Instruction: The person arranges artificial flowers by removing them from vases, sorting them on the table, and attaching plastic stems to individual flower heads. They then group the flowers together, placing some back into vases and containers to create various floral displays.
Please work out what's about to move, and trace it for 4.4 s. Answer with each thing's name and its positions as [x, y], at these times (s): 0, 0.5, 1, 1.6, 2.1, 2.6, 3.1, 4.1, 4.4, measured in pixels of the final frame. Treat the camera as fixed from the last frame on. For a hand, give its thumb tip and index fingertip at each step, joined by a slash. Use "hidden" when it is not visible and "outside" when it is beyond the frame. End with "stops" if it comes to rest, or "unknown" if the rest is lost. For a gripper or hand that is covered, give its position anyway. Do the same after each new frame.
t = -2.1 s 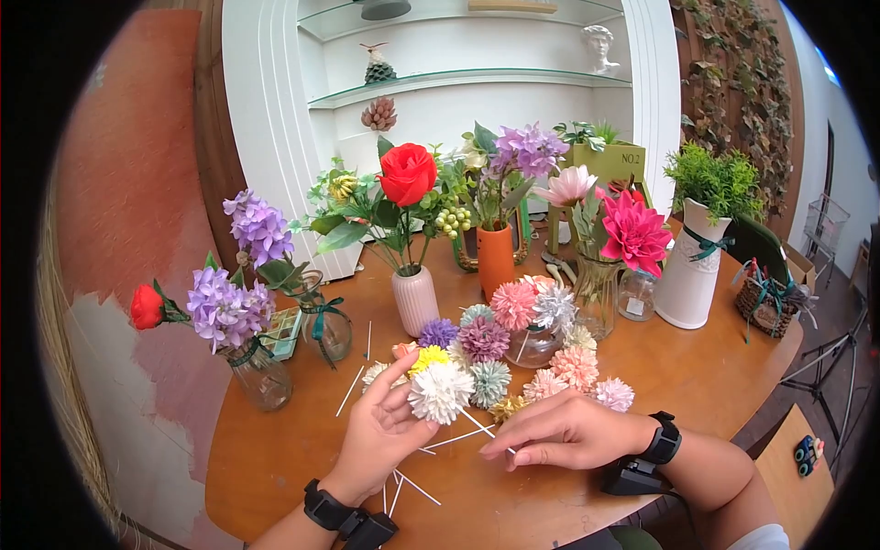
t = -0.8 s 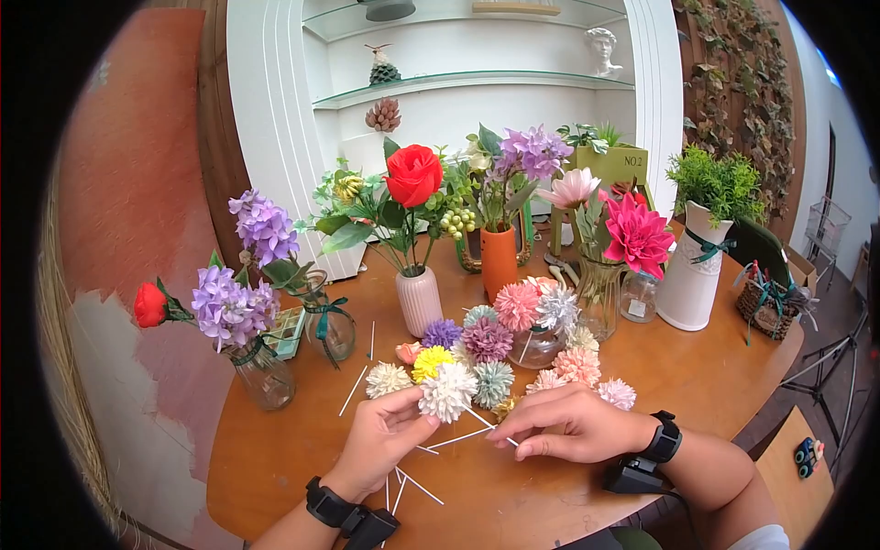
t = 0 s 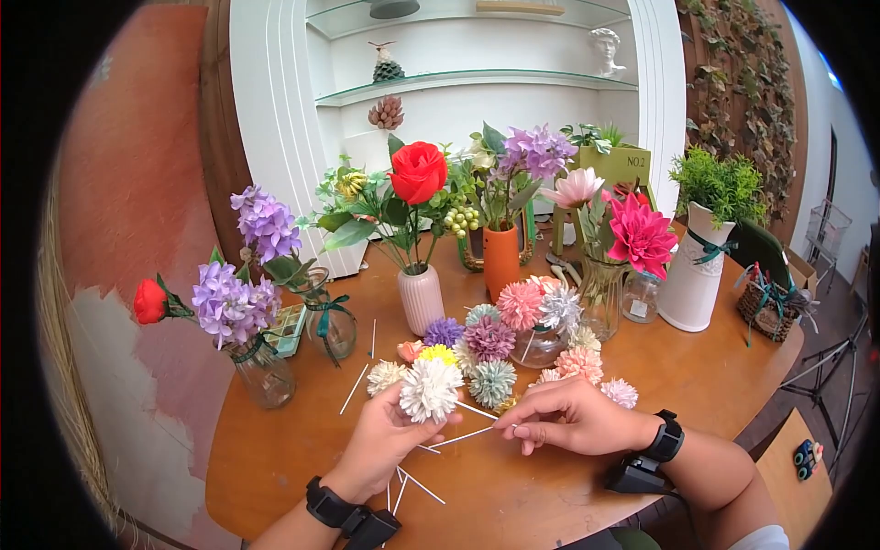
white pompom flower with stem: [430, 390] [436, 393] [444, 408] [426, 368] [416, 360] [416, 359] [416, 357] [439, 387] [431, 390]
left hand: [441, 411]/[436, 378] [456, 433]/[466, 410] [468, 448]/[473, 421] [446, 415]/[445, 404] [431, 407]/[431, 399] [432, 405]/[433, 398] [429, 404]/[432, 395] [448, 431]/[450, 403] [451, 429]/[448, 401]
right hand: [518, 435]/[499, 426] [519, 460]/[495, 450] [521, 492]/[484, 472] [532, 468]/[506, 451] outside outside unknown

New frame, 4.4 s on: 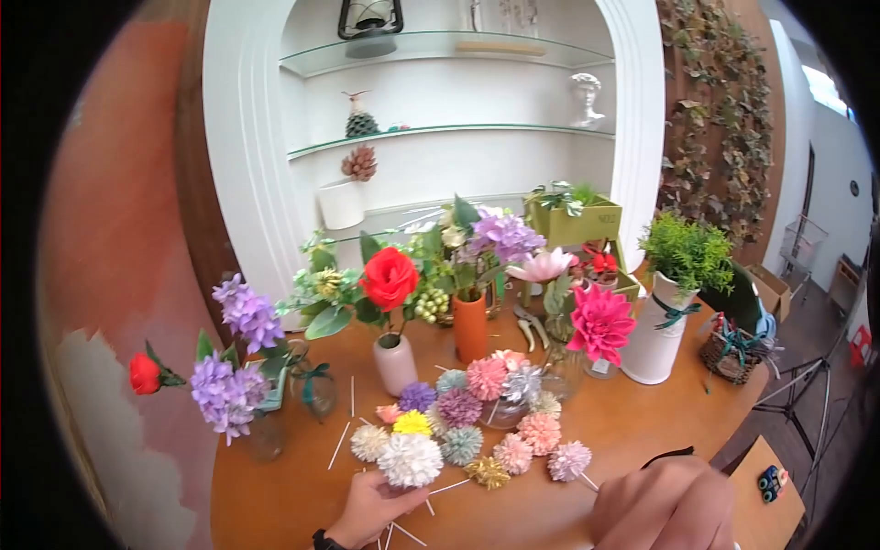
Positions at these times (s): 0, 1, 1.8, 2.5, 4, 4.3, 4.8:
white pompom flower with stem: [410, 461] [403, 460] [404, 461] [425, 465] [516, 341] [506, 351] [500, 398]
left hand: [428, 492]/[425, 468] [426, 487]/[420, 481] [428, 491]/[423, 477] [427, 497]/[428, 477] [436, 507]/[444, 501] stops

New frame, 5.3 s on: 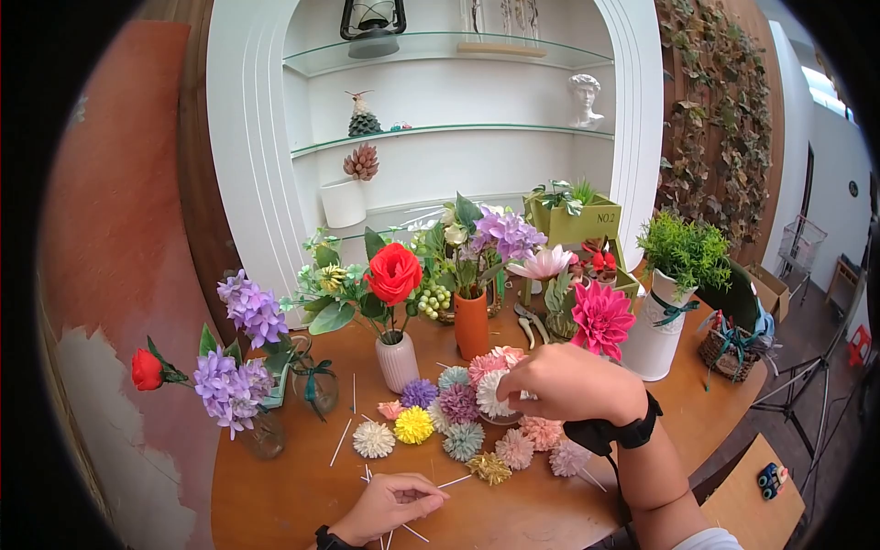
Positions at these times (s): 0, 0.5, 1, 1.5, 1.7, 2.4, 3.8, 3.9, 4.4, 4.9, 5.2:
cream pompom flower: [373, 440] [373, 440] [373, 440] [373, 440] [372, 439] [372, 438] [413, 461] stops
white plastic stem: [452, 481] [452, 481] [452, 481] [452, 481] [452, 481] [428, 470] [441, 496] stops
right hand: [521, 399]/[512, 392] [529, 399]/[517, 388] [527, 397]/[519, 391] [499, 434]/[501, 430] [482, 467]/[488, 456] [465, 472]/[465, 458] [509, 506]/[472, 507] stops

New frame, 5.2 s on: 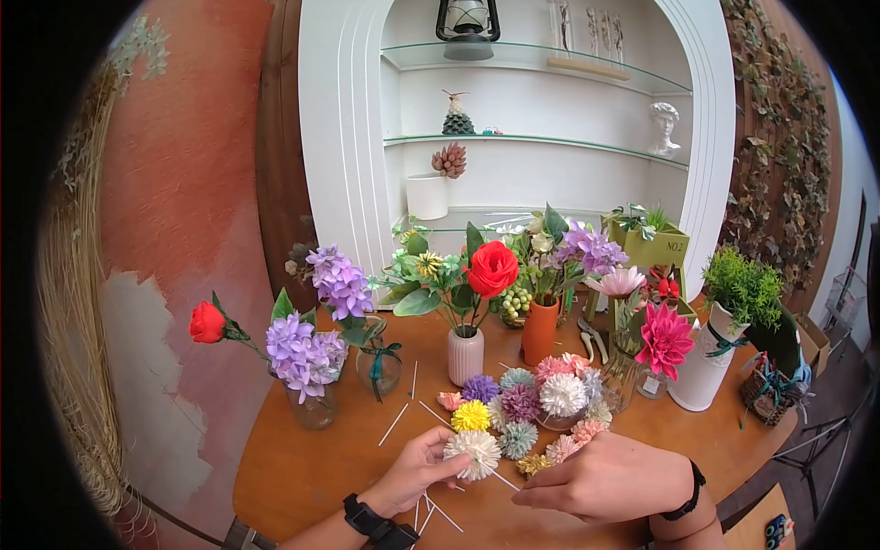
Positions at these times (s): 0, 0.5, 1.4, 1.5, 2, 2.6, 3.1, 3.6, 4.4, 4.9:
cream pompom flower: [473, 454] [473, 454] [483, 455] [483, 456] [484, 460] [486, 459] [479, 449] [459, 429] [446, 434] [443, 438]
white plastic stem: [506, 480] [506, 480] [513, 478] [514, 478] [515, 482] [517, 483] [504, 474] [500, 457] [454, 462] [452, 466]
left hand: [468, 456]/[469, 445] [468, 457]/[469, 445] [466, 463]/[477, 448] [467, 464]/[479, 452] [468, 469]/[477, 461] [470, 470]/[478, 463] [465, 465]/[470, 440] [448, 445]/[447, 422] [427, 448]/[441, 423] [432, 455]/[437, 432]
right hand: [565, 498]/[526, 494] [565, 496]/[535, 491] [562, 489]/[535, 486] [564, 491]/[534, 488] [565, 492]/[537, 491] [564, 493]/[528, 496] [543, 499]/[523, 487] [575, 488]/[556, 472] [654, 511]/[640, 492] [670, 515]/[662, 493]

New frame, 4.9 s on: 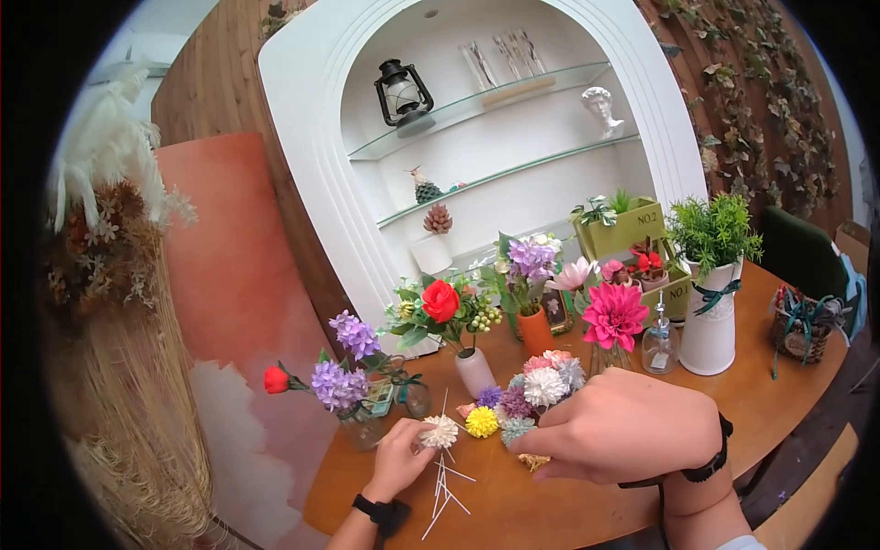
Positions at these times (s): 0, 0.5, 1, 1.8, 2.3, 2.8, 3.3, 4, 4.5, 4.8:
cream pompom flower: [439, 432] [440, 435] [435, 427] [437, 427] [436, 425] [437, 426] [436, 425] [434, 425] [427, 424] [420, 416]
white plastic stem: [451, 455] [460, 461] [446, 445] [443, 444] [443, 445] [441, 445] [441, 444] [440, 445] [441, 444] [441, 438]
left hand: [432, 446]/[432, 428] [433, 446]/[430, 432] [427, 437]/[428, 426] [430, 438]/[429, 427] [427, 437]/[426, 426] [424, 437]/[427, 427] [424, 436]/[426, 426] [424, 436]/[424, 426] [418, 436]/[417, 422] [413, 430]/[410, 414]
right hand: [549, 472]/[530, 446] [539, 469]/[518, 440] [519, 461]/[508, 434] [515, 447]/[514, 428] [515, 447]/[517, 425] [520, 445]/[498, 424] [522, 444]/[501, 424] [517, 447]/[507, 424] [521, 444]/[513, 422] [517, 446]/[505, 422]

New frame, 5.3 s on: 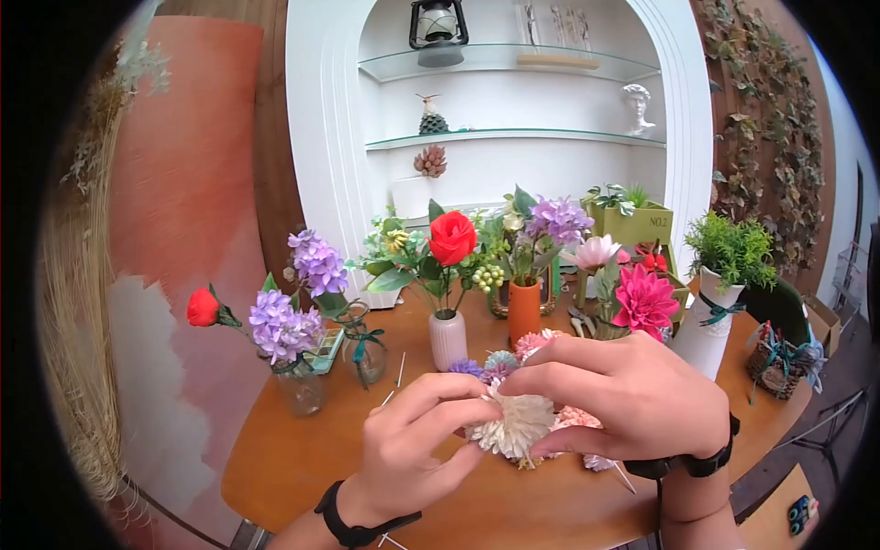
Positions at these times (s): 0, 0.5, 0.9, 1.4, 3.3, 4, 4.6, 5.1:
cream pompom flower: [510, 421] [533, 388] [539, 374] [553, 331] [570, 359] [552, 361] stops
white plastic stem: hidden hidden hidden [463, 489] [470, 465] [469, 464] [477, 481] [486, 458]
left hand: [483, 434]/[497, 408] [489, 426]/[490, 395] [377, 531]/[374, 508] [435, 490]/[423, 482] [447, 487]/[435, 480] [447, 485]/[431, 479] [441, 480]/[430, 473] [450, 452]/[441, 451]
right hand: [545, 444]/[526, 382] [574, 403]/[562, 372] [576, 390]/[568, 356] [576, 354]/[550, 322] [591, 376]/[583, 354] [565, 385]/[558, 360] [552, 408]/[549, 400] [518, 472]/[516, 457]

